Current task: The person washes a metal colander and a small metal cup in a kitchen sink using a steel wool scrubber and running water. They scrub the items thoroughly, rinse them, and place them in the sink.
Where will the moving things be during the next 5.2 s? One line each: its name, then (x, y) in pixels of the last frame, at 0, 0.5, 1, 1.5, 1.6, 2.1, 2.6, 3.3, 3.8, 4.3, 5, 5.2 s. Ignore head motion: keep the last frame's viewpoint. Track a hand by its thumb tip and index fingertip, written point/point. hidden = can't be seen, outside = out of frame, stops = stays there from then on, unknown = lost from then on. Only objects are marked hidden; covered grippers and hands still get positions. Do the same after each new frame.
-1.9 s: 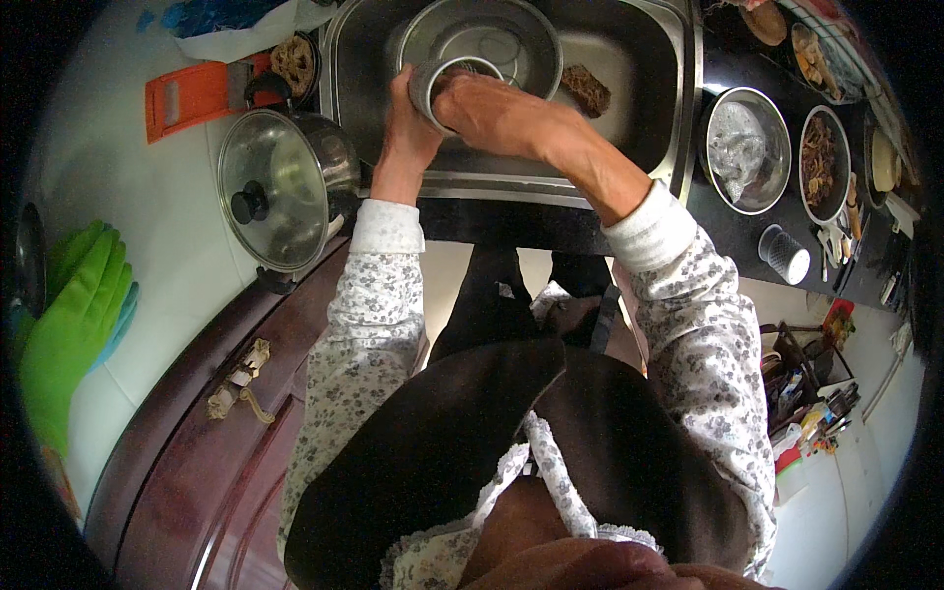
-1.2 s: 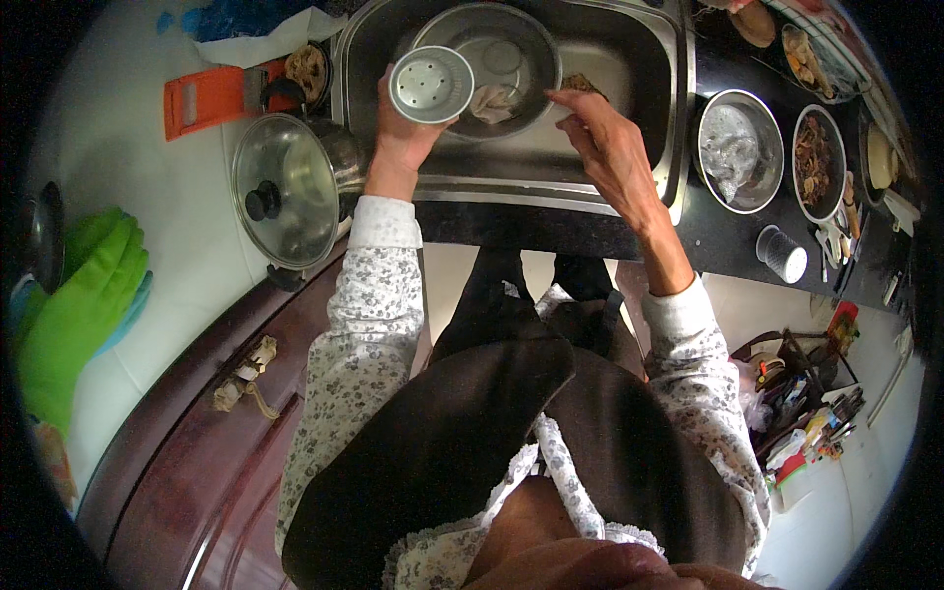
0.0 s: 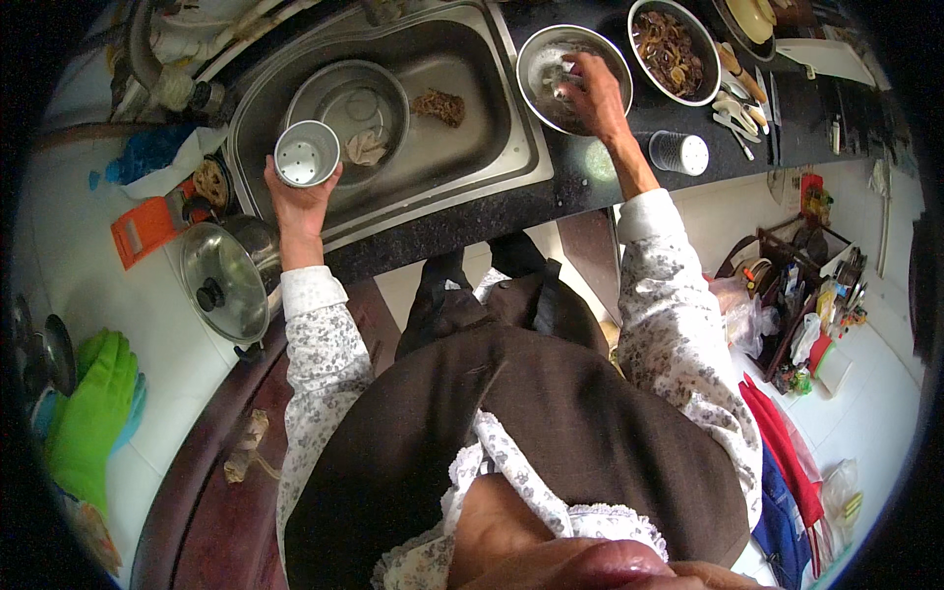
large perforated metal cup: (305, 153) (304, 152) (305, 149) (307, 147) (312, 143) (292, 151) (289, 153) (299, 144) (316, 139) (332, 134) (356, 129) (354, 124)
silver mesh scrubbing cloth: (565, 84) (563, 83) (564, 78) (577, 75) (572, 84) (554, 112) (577, 79) (569, 81) hidden hidden (379, 124) (345, 141)
left hand: (268, 159)/(297, 139) (267, 159)/(297, 137) (273, 156)/(303, 136) (280, 149)/(305, 131) (286, 147)/(307, 128) (277, 148)/(306, 126) (275, 150)/(305, 126) (285, 141)/(314, 120) (299, 134)/(330, 114) (308, 130)/(337, 109) (310, 126)/(347, 105) (314, 126)/(355, 108)
right hand: (561, 91)/(566, 59) (567, 95)/(564, 78) (571, 70)/(572, 59) (574, 67)/(579, 60) (570, 79)/(574, 70) (562, 138)/(545, 92) (577, 77)/(572, 59) (582, 56)/(564, 59) (591, 30)/(591, 62) (598, 27)/(600, 65) (416, 126)/(415, 80) (378, 138)/(363, 114)

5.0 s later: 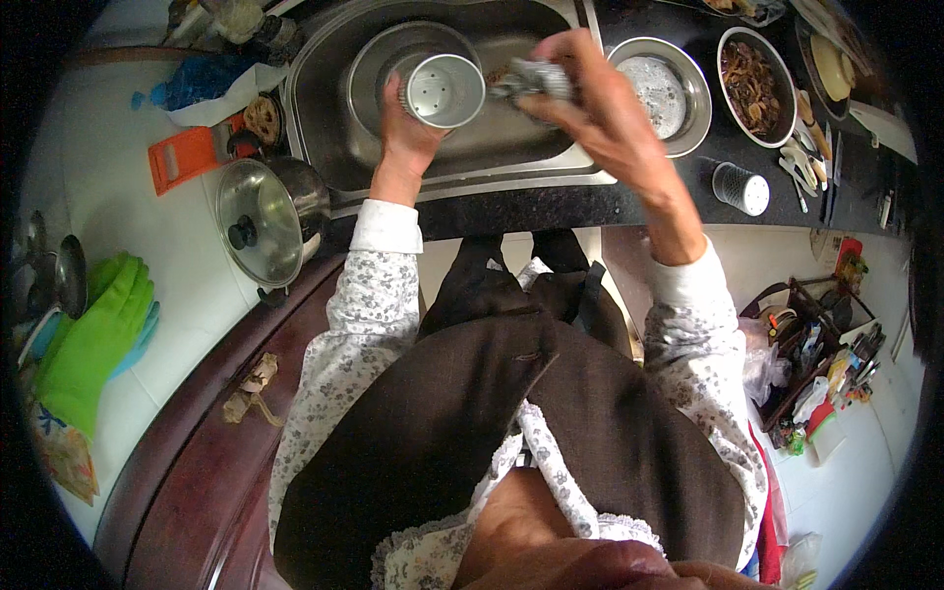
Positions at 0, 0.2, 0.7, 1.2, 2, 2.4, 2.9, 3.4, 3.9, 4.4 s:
large perforated metal cup: (443, 90) (442, 84) (441, 92) (462, 100) (477, 99) (479, 98) (480, 107) (475, 109) stops
silver mesh scrubbing cloth: (534, 81) (467, 91) (452, 98) hidden hidden hidden hidden hidden hidden hidden
left hand: (396, 76)/(438, 64) (400, 76)/(445, 69) (399, 80)/(441, 75) (406, 72)/(456, 68) (413, 71)/(461, 63) (416, 67)/(463, 60) (420, 73)/(467, 68) (416, 76)/(463, 75) stops
right hand: (530, 99)/(540, 54) (478, 101)/(471, 73) (470, 117)/(454, 85) (477, 115)/(446, 92) (494, 122)/(466, 99) (488, 117)/(463, 103) (493, 136)/(462, 112) (490, 138)/(458, 119) unknown

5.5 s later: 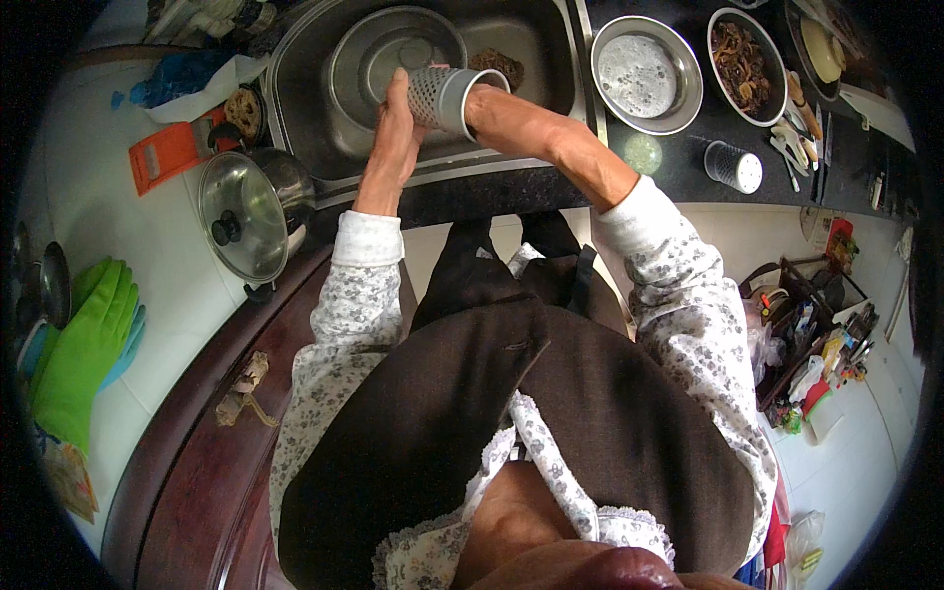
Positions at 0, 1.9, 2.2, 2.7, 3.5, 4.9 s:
large perforated metal cup: (453, 102) (388, 84) (400, 81) (432, 97) (437, 94) (438, 104)
silver mesh scrubbing cloth: hidden (475, 56) (426, 88) (459, 136) (469, 131) hidden
left hand: (397, 71)/(442, 69) (344, 78)/(379, 57) (349, 80)/(387, 62) (376, 69)/(423, 65) (372, 70)/(422, 59) (376, 71)/(422, 67)
right hand: (474, 126)/(435, 110) (519, 43)/(503, 31) (447, 80)/(447, 58) (456, 120)/(426, 112) (453, 112)/(427, 97) (463, 129)/(432, 117)

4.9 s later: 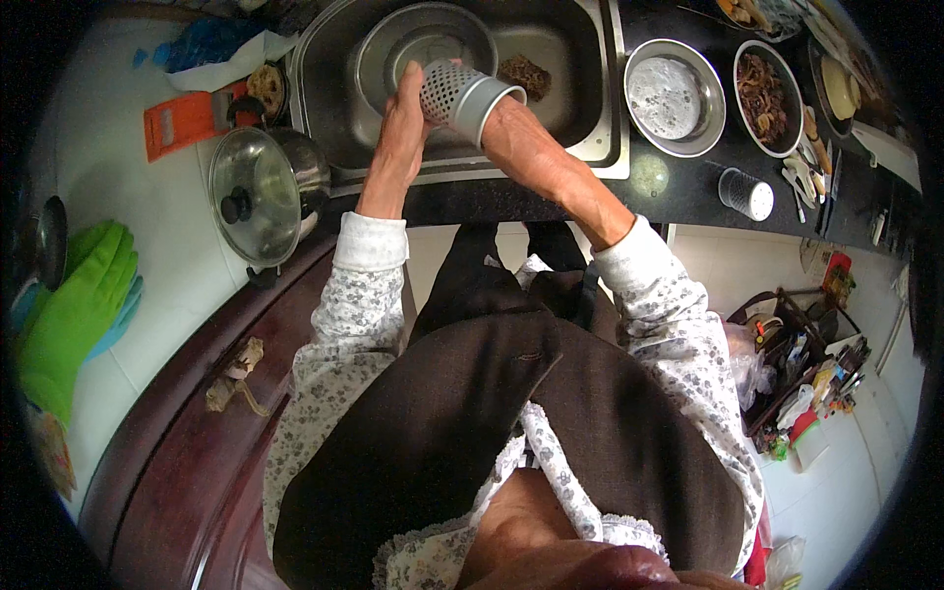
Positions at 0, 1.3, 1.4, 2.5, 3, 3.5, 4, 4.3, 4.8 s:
large perforated metal cup: (468, 103) (463, 106) (462, 105) (469, 104) (470, 103) (467, 107) (465, 110) (464, 113) (424, 91)
left hand: (411, 62)/(455, 64) (406, 69)/(450, 70) (406, 67)/(450, 69) (411, 64)/(455, 65) (410, 62)/(455, 63) (410, 68)/(452, 69) (406, 74)/(451, 75) (408, 76)/(452, 77) (366, 80)/(398, 72)
right hand: (489, 131)/(459, 116) (486, 131)/(460, 118) (485, 133)/(459, 120) (480, 127)/(460, 119) (496, 134)/(469, 117) (500, 140)/(476, 126) (487, 137)/(455, 114) (486, 137)/(449, 116) (501, 95)/(484, 79)

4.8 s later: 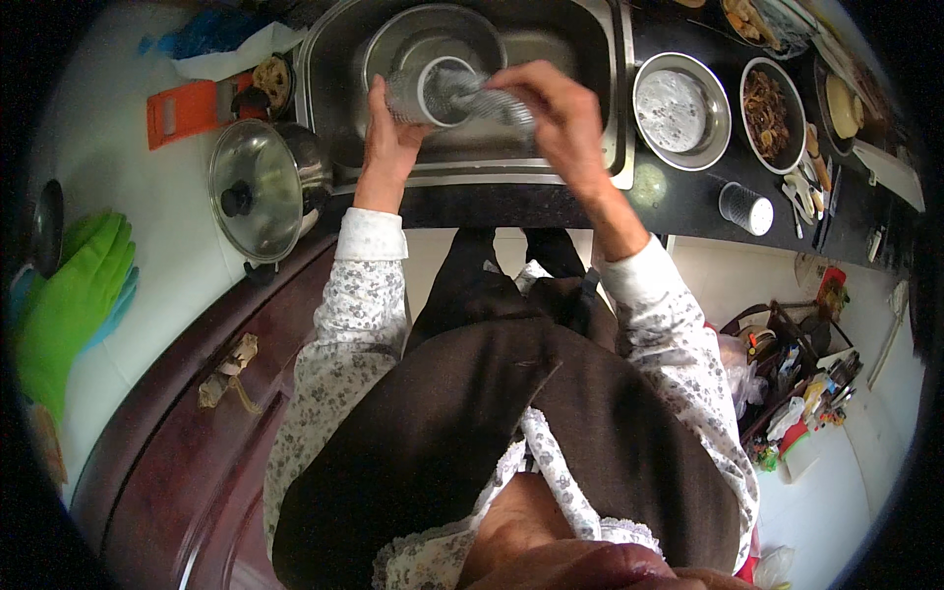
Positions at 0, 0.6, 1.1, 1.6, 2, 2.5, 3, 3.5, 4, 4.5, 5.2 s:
large perforated metal cup: (432, 91) (401, 88) (418, 91) (458, 106) (460, 109) (454, 111) (452, 116) (451, 108) stops
silver mesh scrubbing cloth: (482, 100) (562, 87) (522, 106) (520, 95) (518, 99) (512, 103) (509, 113) (513, 105) (513, 100) stops
left hand: (375, 77)/(407, 71) (366, 75)/(405, 52) (371, 78)/(405, 61) (401, 74)/(453, 69) (405, 76)/(452, 72) (402, 75)/(450, 75) (403, 73)/(452, 76) (395, 70)/(445, 67) stops
right hand: (512, 101)/(496, 84) (587, 81)/(578, 71) (542, 91)/(533, 71) (482, 138)/(447, 117) (485, 149)/(444, 111) (488, 150)/(451, 128) (479, 156)/(447, 138) (479, 155)/(455, 133) (470, 143)/(454, 128) stops

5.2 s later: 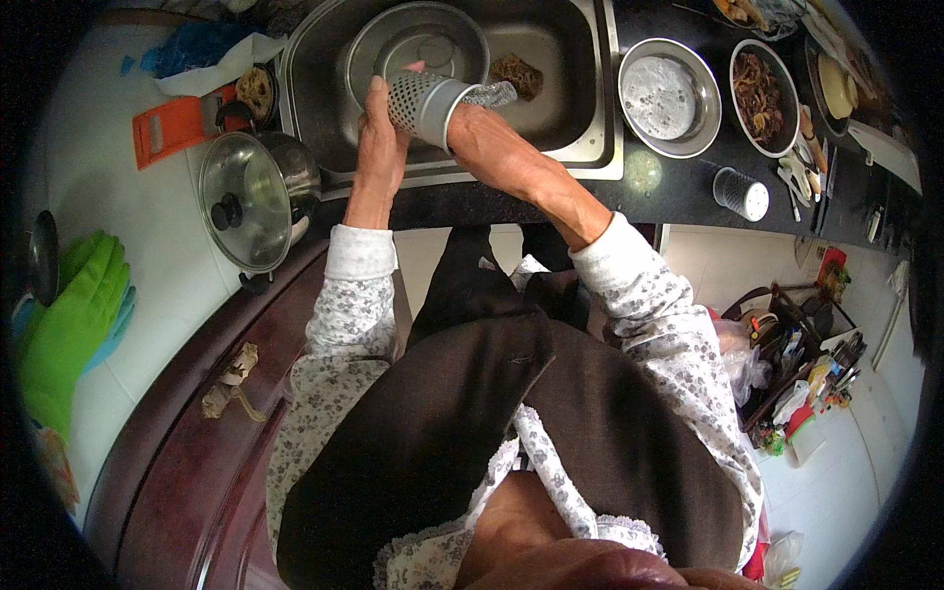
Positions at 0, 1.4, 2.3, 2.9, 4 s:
silver mesh scrubbing cloth: (491, 94) (473, 82) (468, 110) (479, 122) (447, 123)
right hand: (450, 141)/(430, 127) (466, 141)/(435, 137) (448, 130)/(418, 110) (453, 145)/(421, 131) (429, 155)/(403, 138)

